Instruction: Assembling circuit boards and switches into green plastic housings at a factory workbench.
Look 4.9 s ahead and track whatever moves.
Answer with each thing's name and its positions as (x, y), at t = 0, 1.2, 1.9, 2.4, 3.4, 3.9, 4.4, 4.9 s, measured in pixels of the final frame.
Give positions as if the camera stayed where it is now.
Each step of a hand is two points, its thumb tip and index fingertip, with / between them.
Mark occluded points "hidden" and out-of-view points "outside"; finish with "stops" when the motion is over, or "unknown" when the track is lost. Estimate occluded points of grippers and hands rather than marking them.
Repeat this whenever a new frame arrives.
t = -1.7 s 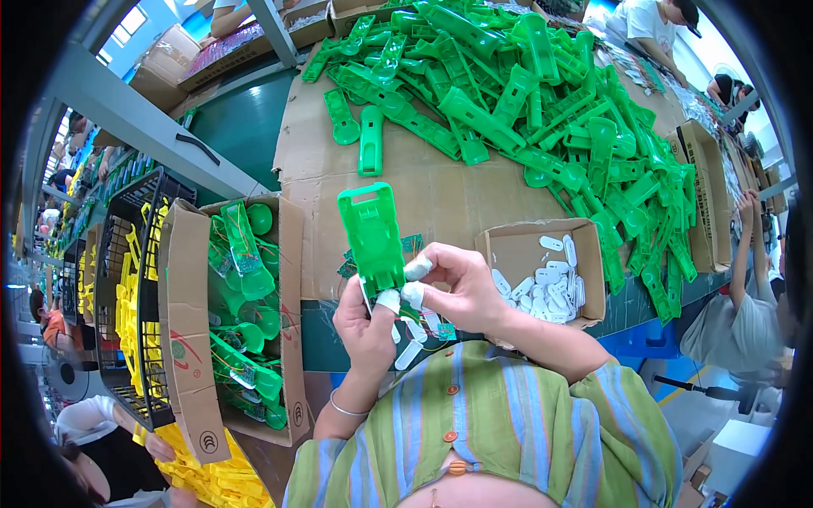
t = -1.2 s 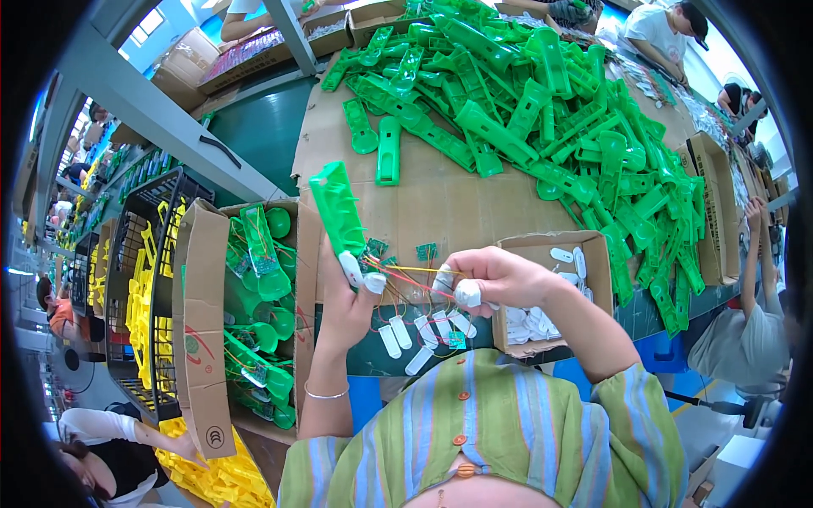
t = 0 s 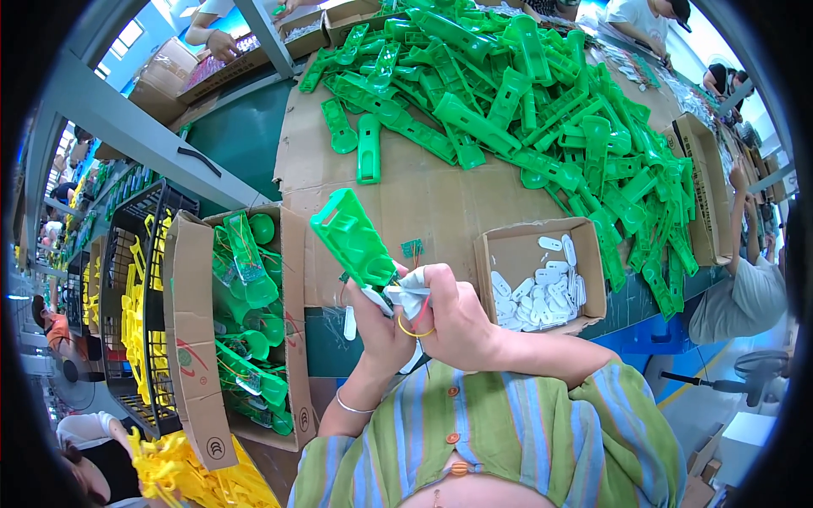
green plastic housing: (356, 244) (430, 285) (253, 332) (253, 374) stops
green plastic housing: hidden hidden hidden (394, 244) (417, 260) (403, 264) (340, 268) (340, 275)
wired circuit board: (385, 292) (428, 345) hidden hidden hidden hidden hidden hidden
wired circuit board: (412, 248) (412, 248) (412, 248) (412, 248) (412, 248) (412, 248) (405, 247) (397, 266)
white plastic switch: (376, 300) (406, 330) (241, 330) hidden hidden hidden hidden hidden
white plastic switch: hidden hidden hidden hidden (438, 291) (423, 304) (360, 285) (382, 304)
left hand: (407, 297)/(382, 265) (428, 346)/(412, 276) (253, 341)/(222, 326) (423, 275)/(408, 251) (447, 314)/(398, 252) (425, 318)/(382, 264) (364, 295)/(353, 266) (385, 303)/(357, 263)
right hand: (410, 305)/(416, 278) (438, 259)/(427, 231) (465, 163)/(475, 149) (462, 303)/(454, 290) (446, 286)/(447, 274) (435, 294)/(433, 282) (417, 240)/(415, 235) (416, 253)/(413, 245)

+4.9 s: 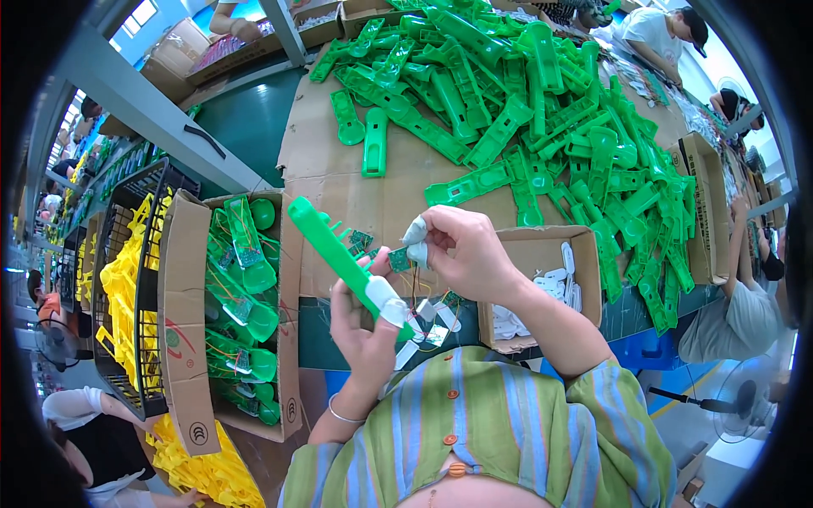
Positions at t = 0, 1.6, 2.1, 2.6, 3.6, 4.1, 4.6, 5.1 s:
green plastic housing: (343, 263) (378, 226) (392, 237) (340, 216) (360, 236) (369, 240) (376, 245) (387, 237)
wired circuit board: (400, 259) (389, 275) (403, 290) (377, 269) (392, 290) (392, 293) (397, 298) (406, 292)
white plastic switch: (382, 296) (370, 275) (377, 294) (344, 260) (380, 295) (379, 297) (386, 304) (390, 295)
left hand: (386, 294)/(360, 252) (393, 289)/(384, 254) (400, 289)/(402, 275) (369, 267)/(362, 230) (422, 291)/(390, 252) (409, 292)/(387, 256) (414, 301)/(392, 260) (415, 301)/(405, 258)
right hand: (420, 248)/(418, 239) (425, 297)/(414, 280) (423, 291)/(423, 271) (439, 326)/(421, 326) (410, 311)/(431, 283) (416, 305)/(429, 277) (420, 311)/(429, 287) (419, 311)/(428, 286)

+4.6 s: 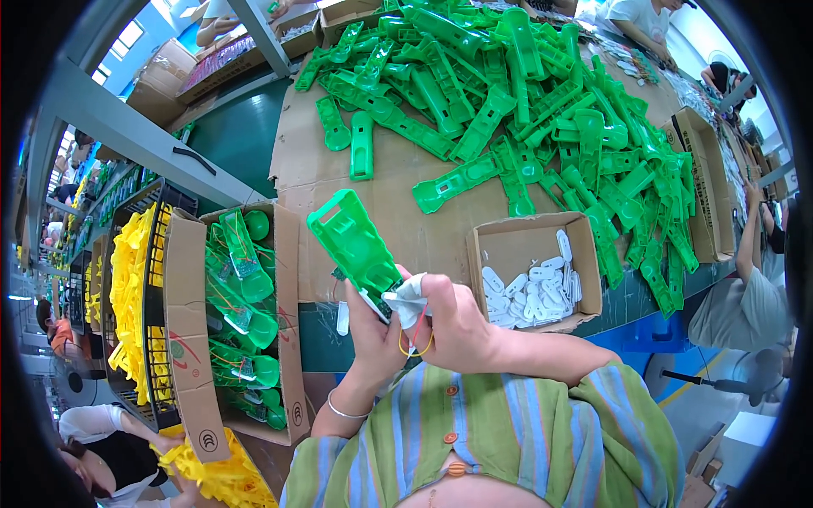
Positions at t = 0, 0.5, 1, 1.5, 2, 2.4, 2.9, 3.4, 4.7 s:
green plastic housing: (358, 249) (369, 240) (409, 257) (399, 276) (377, 277) (390, 292) (261, 418) (243, 388) (243, 363)
green plastic housing: (456, 184) (456, 184) (456, 184) (456, 184) (456, 184) (456, 184) (466, 146) (428, 247) (398, 261)
wired circuit board: (382, 300) (391, 293) (413, 307) (397, 323) (345, 374) (313, 404) (282, 432) hidden hidden
white plastic switch: (373, 306) (377, 297) (396, 307) (386, 314) (377, 321) (370, 327) (271, 440) hidden hidden
left hand: (401, 301)/(376, 262) (402, 301)/(388, 259) (416, 311)/(399, 257) (406, 328)/(398, 278) (395, 330)/(380, 277) (395, 342)/(385, 300) (287, 428)/(254, 419) (240, 404)/(218, 403) (423, 300)/(400, 258)
right hand: (406, 311)/(410, 287) (404, 311)/(409, 285) (430, 256)/(425, 225) (417, 231)/(415, 208) (394, 248)/(385, 221) (409, 272)/(390, 241) (472, 181)/(445, 158) (431, 249)/(410, 210) (503, 277)/(506, 266)

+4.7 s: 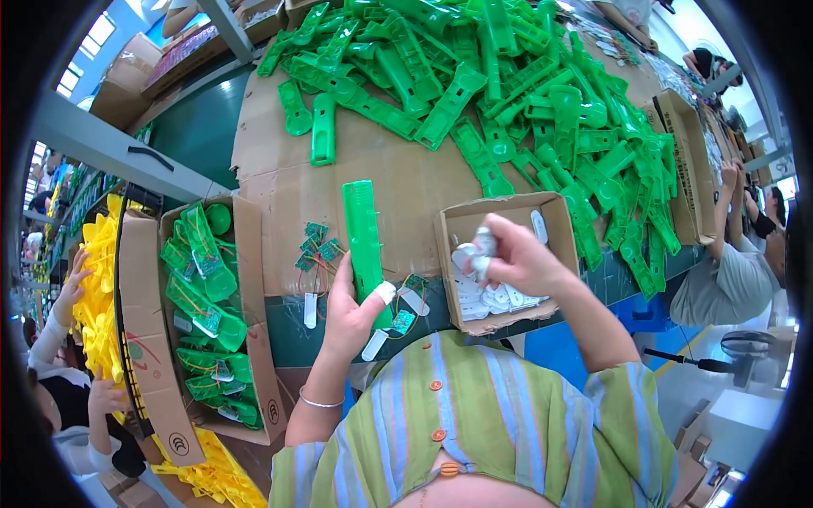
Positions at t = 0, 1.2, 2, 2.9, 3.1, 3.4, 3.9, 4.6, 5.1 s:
green plastic housing: (366, 248) (351, 266) (351, 271) (312, 260) (292, 261) (293, 257) (311, 248) (329, 242) (338, 237)
wired circuit board: (403, 321) (403, 321) (403, 321) (398, 276) (403, 257) (375, 258) (357, 279) (336, 282) (353, 283)
white plastic switch: (473, 258) (390, 289) (374, 292) (321, 280) (307, 279) (311, 281) (309, 276) (323, 279) (337, 278)
left hand: (393, 289)/(368, 245) (386, 306)/(375, 255) (391, 314)/(343, 249) (328, 288)/(333, 241) (316, 286)/(315, 237) (318, 292)/(313, 232) (319, 290)/(325, 240) (310, 287)/(336, 254) (344, 291)/(344, 255)
right hand: (477, 263)/(480, 251) (389, 280)/(393, 247) (383, 289)/(381, 273) (391, 263)/(378, 249) (409, 223)/(392, 215) (396, 245)/(388, 237) (383, 262)/(375, 254) (366, 301)/(353, 284) (381, 301)/(371, 287)

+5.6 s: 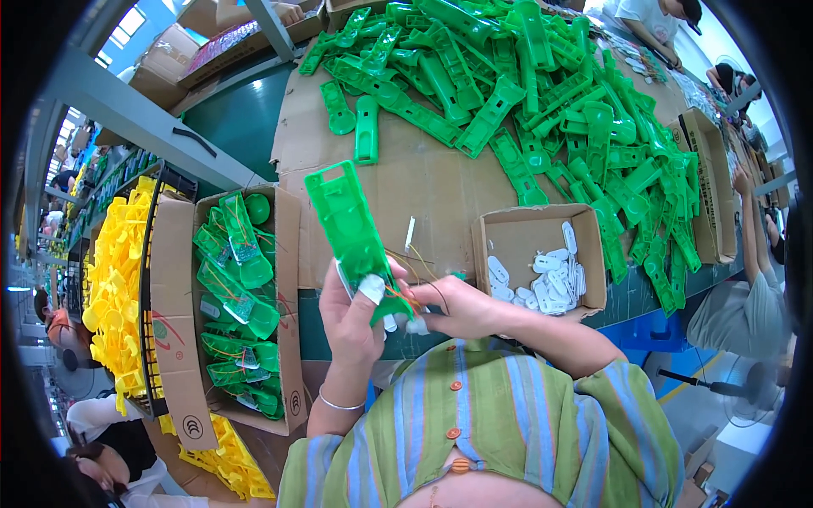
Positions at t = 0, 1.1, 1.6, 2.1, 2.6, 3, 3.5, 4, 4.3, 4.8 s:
green plastic housing: (353, 236) (403, 246) (428, 281) (406, 285) (313, 300) (230, 335) stops
green plastic housing: (517, 169) (517, 169) (517, 169) (517, 169) (517, 169) (511, 169) (412, 257) (401, 254) (397, 250) (389, 263)
wired circuit board: (377, 288) (407, 300) (416, 329) (401, 329) hidden hidden hidden hidden hidden hidden
white plastic switch: (344, 279) (389, 297) (401, 318) (386, 325) (312, 334) hidden hidden hidden hidden hidden
white plastic switch: hidden hidden hidden hidden hidden hidden hidden hidden (477, 251) (414, 288)
left hand: (374, 281)/(376, 253) (416, 296)/(403, 256) (430, 335)/(420, 272) (418, 335)/(411, 283) (341, 335)/(310, 301) (230, 336)/(204, 332) (428, 276)/(442, 255) (424, 299)/(381, 249) (421, 296)/(379, 245) (424, 309)/(376, 253)
right hand: (426, 324)/(400, 295) (439, 240)/(435, 209) (435, 231)/(427, 203) (427, 261)/(413, 231) (521, 189)/(511, 156) (525, 182)/(529, 166) (476, 295)/(466, 277) (520, 256)/(515, 245) (485, 257)/(466, 240) (419, 288)/(422, 278)

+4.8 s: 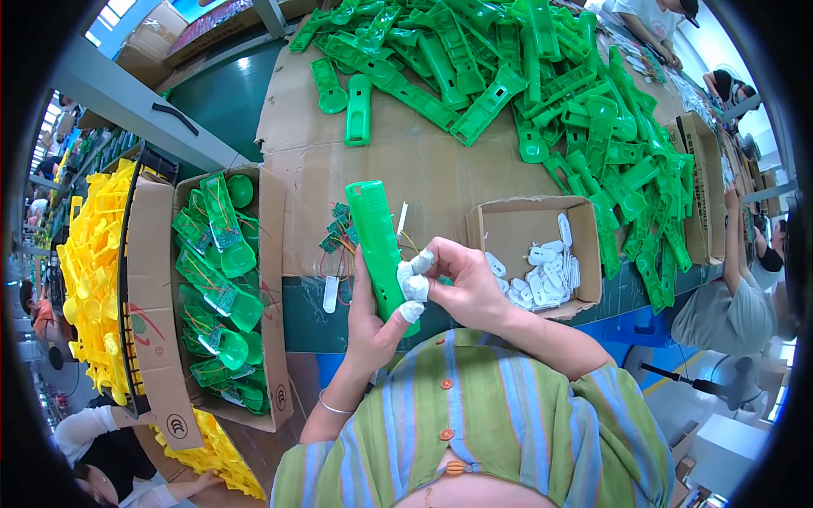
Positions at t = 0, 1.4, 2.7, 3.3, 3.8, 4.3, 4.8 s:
green plastic housing: (380, 251) (341, 250) (355, 233) (358, 230) (362, 231) (385, 225) (386, 239)
wired circuit board: hidden (433, 261) (369, 287) (367, 279) (374, 283) (397, 280) (402, 295)
white plastic switch: (406, 279) (355, 269) (346, 275) (349, 270) (355, 275) (379, 276) (378, 298)
left hand: (418, 302)/(366, 240) (360, 281)/(353, 243) (343, 285)/(368, 247) (345, 280)/(369, 247) (347, 290)/(372, 253) (400, 285)/(400, 254) (400, 295)/(401, 274)
right hand: (412, 280)/(416, 269) (442, 262)/(439, 255) (388, 289)/(392, 267) (396, 285)/(391, 269) (409, 302)/(399, 281) (429, 297)/(423, 281) (423, 297)/(421, 273)

